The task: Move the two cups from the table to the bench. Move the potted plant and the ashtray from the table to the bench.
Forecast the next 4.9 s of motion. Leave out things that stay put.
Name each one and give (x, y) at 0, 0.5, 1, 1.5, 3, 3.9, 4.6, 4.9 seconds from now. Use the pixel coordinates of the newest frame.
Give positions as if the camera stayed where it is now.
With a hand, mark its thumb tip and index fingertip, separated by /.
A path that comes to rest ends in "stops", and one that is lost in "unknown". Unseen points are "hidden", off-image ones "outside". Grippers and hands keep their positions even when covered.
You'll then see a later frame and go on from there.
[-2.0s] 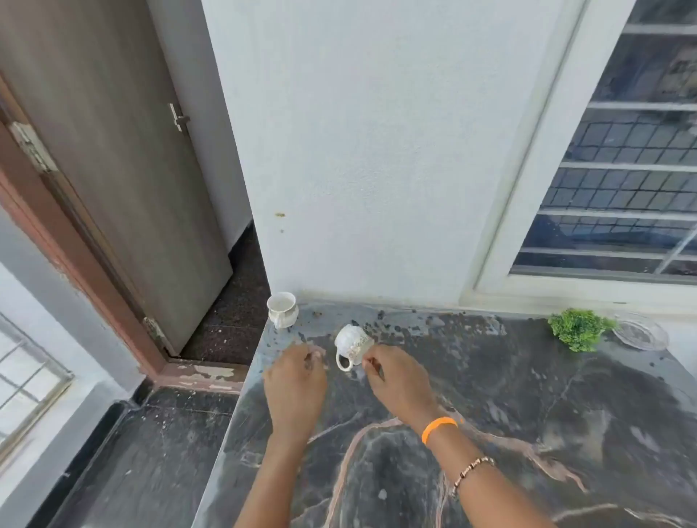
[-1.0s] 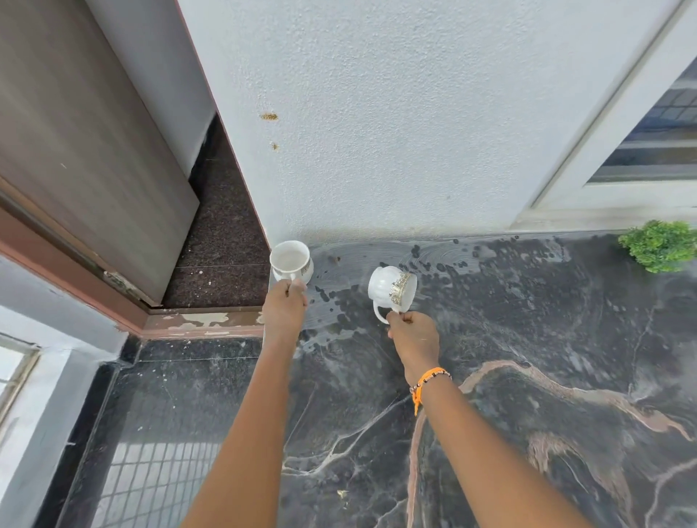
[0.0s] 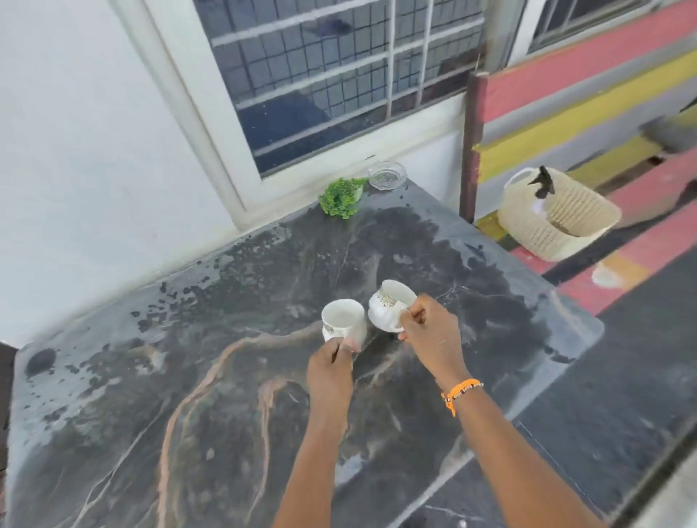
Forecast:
white ceramic cup: (391, 305) (607, 276) (670, 249) (649, 264) (622, 270) stops
white ceramic cup: (343, 322) (573, 272) (633, 242) (616, 267) (598, 279) stops
small green potted plant: (343, 197) (343, 197) (343, 197) (343, 197) (343, 197) (343, 197) (335, 188) (338, 184)
left hand: (351, 339)/(360, 365) (565, 292)/(589, 311) (623, 257)/(638, 268) (617, 281)/(626, 290) (561, 237)/(557, 229) (368, 214)/(363, 214) (357, 180)/(348, 201) (360, 185)/(349, 199)
right hand: (407, 313)/(409, 322) (627, 288)/(634, 292) (686, 263)/(691, 267) (660, 277)/(670, 278) (574, 238)/(572, 238) (408, 191)/(398, 185) (406, 177)/(406, 173) (404, 181)/(410, 180)

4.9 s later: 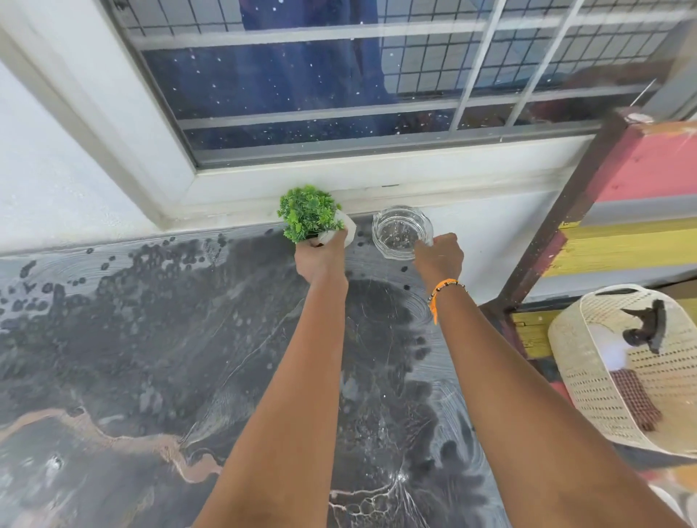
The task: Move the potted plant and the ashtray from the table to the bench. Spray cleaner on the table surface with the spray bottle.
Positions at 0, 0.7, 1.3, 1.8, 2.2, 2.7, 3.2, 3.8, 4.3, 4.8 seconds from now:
small green potted plant: (313, 216) (439, 298) outside outside outside outside outside stops
clear glass ashtray: (402, 232) (519, 317) outside outside outside outside outside outside outside hidden
white spray bottle with black trigger: (615, 344) (615, 344) (615, 344) (615, 344) (615, 344) (615, 344) (615, 344) (609, 347) (687, 377) outside
left hand: (345, 229)/(326, 240) (457, 337)/(426, 316) outside outside outside outside outside outside outside outside
right hand: (421, 243)/(433, 243) (553, 332)/(559, 338) outside outside outside outside outside (636, 352)/(628, 335) outside outside

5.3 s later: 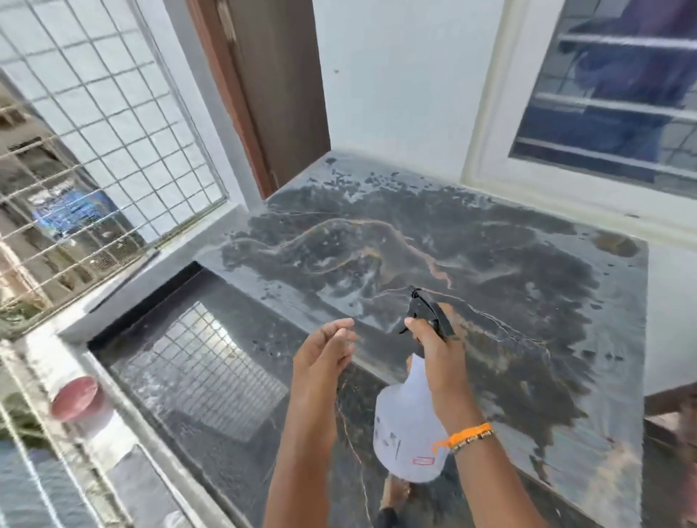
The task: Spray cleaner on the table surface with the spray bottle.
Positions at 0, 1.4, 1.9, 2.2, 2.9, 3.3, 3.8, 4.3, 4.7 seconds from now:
white spray bottle with black trigger: (412, 414) (333, 228) (377, 250) (421, 275) (523, 321) (415, 309) (261, 310) (254, 332) (287, 365)
left hand: (346, 331)/(360, 323) (299, 185)/(304, 182) (341, 204)/(346, 203) (385, 230)/(390, 228) (459, 275)/(468, 273) (389, 254)/(396, 250) (234, 255)/(239, 251) (235, 263)/(239, 259) (292, 287)/(299, 284)
right hand: (404, 321)/(409, 326) (346, 175)/(337, 184) (410, 198)/(397, 205) (463, 221)/(450, 228) (576, 270)/(569, 276) (452, 244)/(437, 254) (262, 241)/(257, 253) (261, 271)/(257, 277) (310, 302)/(307, 307)

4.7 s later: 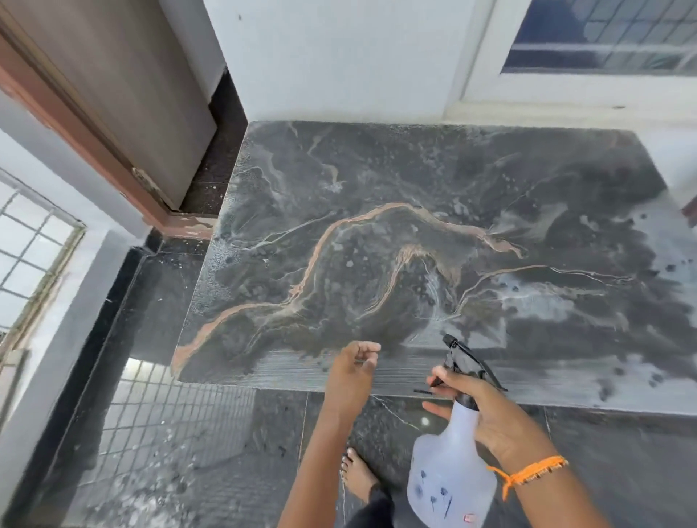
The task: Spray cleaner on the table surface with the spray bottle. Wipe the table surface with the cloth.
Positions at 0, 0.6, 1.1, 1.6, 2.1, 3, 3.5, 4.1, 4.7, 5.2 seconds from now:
white spray bottle with black trigger: (453, 468) (638, 508) outside outside outside outside outside outside outside hidden
red checkered cloth: outside outside outside outside outside outside outside outside outside (545, 407)
left hand: (372, 354)/(382, 347) (558, 371)/(564, 368) (681, 368)/(688, 366) (687, 272)/outside outside outside outside outside outside (497, 417)/(506, 407)
right hand: (431, 372)/(429, 380) (651, 404)/(650, 416) outside outside outside outside outside outside outside/(675, 322) (556, 369)/(524, 362)

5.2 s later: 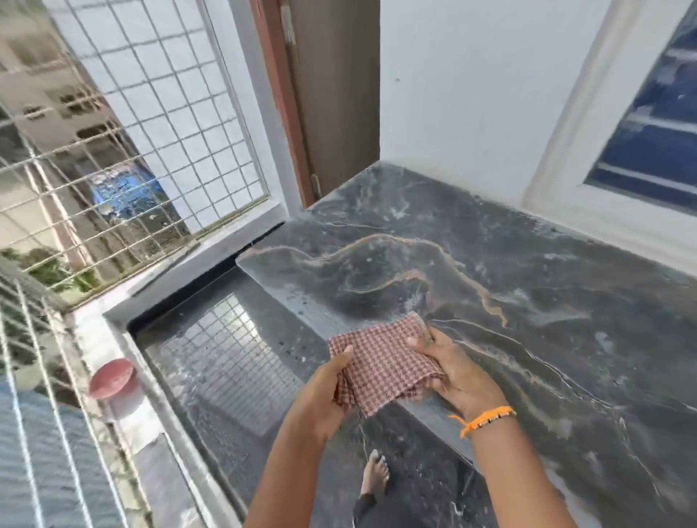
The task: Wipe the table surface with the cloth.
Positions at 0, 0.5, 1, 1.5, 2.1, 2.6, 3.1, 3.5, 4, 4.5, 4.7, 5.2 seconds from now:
red checkered cloth: (384, 363) (374, 202) (361, 223) (350, 216) (343, 191) (354, 212) (376, 175) (373, 188) (379, 166) (432, 187) (415, 193) (366, 188)
left hand: (354, 353)/(368, 359) (324, 240)/(333, 243) (324, 223)/(329, 219) (301, 216)/(309, 206) (306, 209)/(315, 199) (308, 208)/(320, 194) (326, 203)/(333, 188) (324, 204)/(332, 189) (342, 203)/(343, 186) (345, 206)/(344, 187) (345, 207)/(344, 187) (342, 218)/(339, 195)
right hand: (405, 341)/(398, 337) (376, 206)/(375, 198) (365, 220)/(368, 217) (345, 229)/(364, 220) (333, 198)/(342, 188) (344, 220)/(361, 211) (367, 182)/(374, 172) (363, 198)/(378, 189) (366, 165)/(378, 156) (433, 195)/(451, 187) (414, 200)/(434, 194) (352, 191)/(358, 179)

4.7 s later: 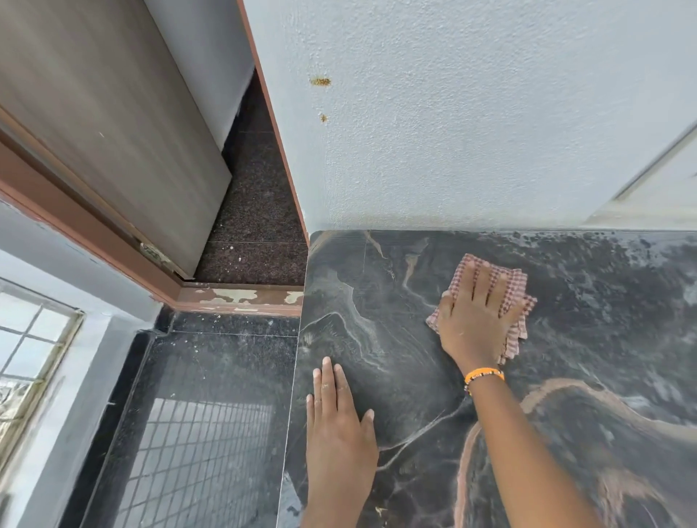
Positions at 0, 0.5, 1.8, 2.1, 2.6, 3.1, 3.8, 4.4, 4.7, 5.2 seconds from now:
red checkered cloth: (482, 306) (356, 321) (556, 405) (568, 511) (599, 389) (620, 442) (682, 362) (551, 268) outside (521, 268)
left hand: (363, 399)/(326, 356) (381, 434)/(336, 386) (375, 478)/(347, 418) (391, 489)/(368, 425) (498, 462)/(463, 400) (532, 448)/(508, 389) (567, 417)/(532, 367) (570, 416)/(525, 360) stops
right hand: (450, 295)/(470, 267) (333, 341)/(322, 303) (521, 405)/(524, 360) (517, 485)/(548, 445) (567, 398)/(559, 350) (586, 451)/(570, 398) (636, 353)/(656, 320) (526, 270)/(521, 238) (671, 268)/(674, 240) (493, 267)/(493, 233)

